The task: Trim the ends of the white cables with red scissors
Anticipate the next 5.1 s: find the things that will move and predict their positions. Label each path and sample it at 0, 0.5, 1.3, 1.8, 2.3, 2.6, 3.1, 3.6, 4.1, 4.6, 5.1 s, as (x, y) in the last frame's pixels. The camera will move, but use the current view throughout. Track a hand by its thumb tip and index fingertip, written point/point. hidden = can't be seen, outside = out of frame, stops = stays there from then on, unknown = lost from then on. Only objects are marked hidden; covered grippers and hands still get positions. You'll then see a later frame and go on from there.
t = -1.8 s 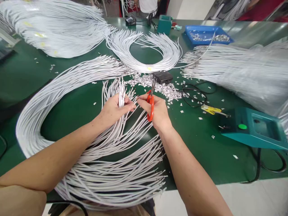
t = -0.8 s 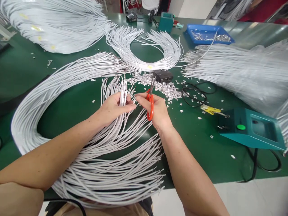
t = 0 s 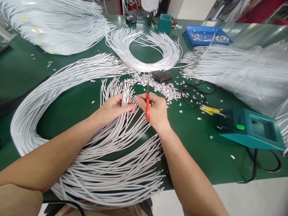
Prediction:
red-handled scissors: (148, 101) (149, 102) (141, 108) (144, 106) (146, 104) (151, 100) (158, 99) (141, 106) (143, 104) (145, 103) (139, 109)
small bunch of white cables: (125, 100) (119, 99) (118, 97) (117, 96) (120, 99) (120, 99) (121, 98) (125, 101) (126, 102) (119, 99) (118, 98)
left hand: (136, 106)/(131, 104) (135, 104)/(125, 103) (133, 104)/(126, 100) (133, 102)/(123, 100) (134, 107)/(127, 104) (133, 105)/(127, 104) (132, 105)/(128, 100) (133, 109)/(133, 98) (133, 112)/(133, 109) (133, 107)/(124, 106) (133, 106)/(127, 103)
right hand: (135, 97)/(136, 101) (135, 96)/(139, 104) (138, 105)/(143, 113) (137, 104)/(141, 110) (135, 100)/(135, 102) (137, 98)/(136, 99) (147, 89)/(146, 100) (131, 105)/(131, 104) (132, 105)/(133, 106) (131, 102)/(131, 102) (135, 108)/(144, 113)

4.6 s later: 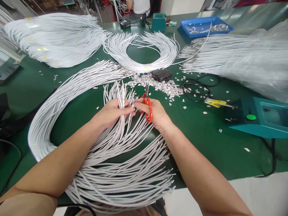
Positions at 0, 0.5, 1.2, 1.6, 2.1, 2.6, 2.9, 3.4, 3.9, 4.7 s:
red-handled scissors: (147, 104) (142, 110) (142, 110) (150, 102) (147, 106) (150, 102) (148, 104) (143, 110) stops
left hand: (136, 108)/(127, 108) (135, 108)/(130, 106) (134, 106)/(127, 105) (135, 107)/(125, 107) (134, 108)/(124, 106) (135, 112)/(135, 109) (136, 113)/(131, 107) (135, 109)/(128, 105) (134, 110)/(125, 107) (132, 108)/(128, 105)
right hand: (133, 104)/(133, 104) (138, 109)/(147, 113) (138, 109)/(145, 114) (136, 102)/(134, 101) (132, 102)/(139, 108) (140, 100)/(140, 103) (135, 104)/(136, 107) (136, 109)/(146, 114) (139, 110)/(145, 116) (139, 111)/(146, 117)

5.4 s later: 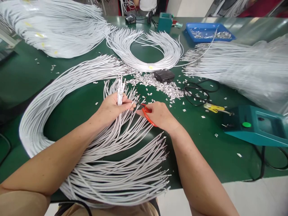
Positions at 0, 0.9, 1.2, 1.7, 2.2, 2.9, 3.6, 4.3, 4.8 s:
red-handled scissors: (145, 111) (150, 101) (148, 104) (152, 101) (151, 102) (144, 108) (155, 100) (155, 101) (150, 102)
small bunch of white cables: (120, 98) (123, 101) (120, 99) (126, 100) (123, 100) (120, 99) (121, 99) (120, 98) (123, 100)
left hand: (134, 105)/(125, 103) (138, 108)/(126, 107) (135, 105)/(124, 104) (136, 108)/(135, 106) (137, 106)/(128, 104) (134, 105)/(129, 103) (135, 105)/(123, 105) (134, 105)/(122, 104) (136, 105)/(126, 106)
right hand: (136, 111)/(148, 117) (136, 101)/(138, 106) (134, 99)/(139, 107) (139, 97)/(140, 101) (135, 100)/(137, 104) (140, 107)/(147, 114) (142, 100)/(139, 101) (143, 93)/(146, 105) (135, 99)/(136, 103)

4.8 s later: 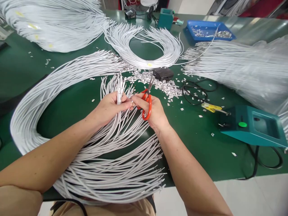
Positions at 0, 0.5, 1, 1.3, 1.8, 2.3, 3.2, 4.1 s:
red-handled scissors: (147, 100) (144, 100) (148, 99) (140, 106) (139, 106) (139, 107) (148, 99) (150, 97)
left hand: (133, 103)/(123, 103) (135, 108)/(132, 103) (132, 102)/(120, 101) (131, 102)/(118, 100) (131, 102)/(123, 101) (130, 103)/(123, 102) (134, 104)/(123, 104) (132, 104)/(131, 103)
right hand: (132, 97)/(133, 100) (130, 99)/(133, 101) (133, 96)/(136, 101) (132, 106)/(142, 112) (137, 106)/(142, 113) (137, 106)/(141, 112) (132, 96)/(135, 101) (138, 94)/(138, 96)

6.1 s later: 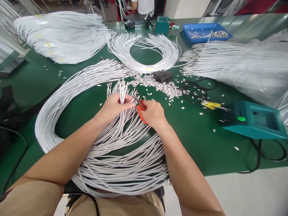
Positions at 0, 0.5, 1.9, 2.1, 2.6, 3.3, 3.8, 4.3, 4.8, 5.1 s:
red-handled scissors: (141, 107) (140, 107) (152, 100) (151, 100) (143, 104) (147, 102) (141, 109) (141, 108) (150, 101) (148, 101)
right hand: (137, 106)/(142, 113) (138, 106)/(142, 112) (139, 93)/(141, 100) (139, 97)/(139, 99) (133, 102)/(135, 104) (132, 100)/(135, 106) (135, 108)/(144, 113) (137, 108)/(143, 114) (137, 100)/(135, 100) (136, 99)/(139, 103)

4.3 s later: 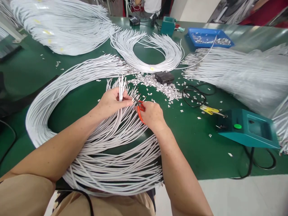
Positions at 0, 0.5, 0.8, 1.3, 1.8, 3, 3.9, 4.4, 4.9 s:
red-handled scissors: (140, 107) (151, 101) (149, 101) (155, 99) (146, 104) (143, 105) (147, 102) (143, 106) (143, 106)
left hand: (133, 103)/(128, 98) (135, 104)/(128, 102) (135, 106)/(127, 101) (135, 102)/(136, 91) (136, 103)/(137, 93) (134, 103)/(133, 94) (139, 103)/(130, 101) stops
right hand: (136, 107)/(142, 113) (137, 99)/(135, 98) (136, 98)/(139, 103) (146, 94)/(147, 99) (140, 101)/(140, 104) (144, 106)/(146, 111) (136, 98)/(138, 102) (138, 105)/(144, 112) (140, 105)/(144, 112)

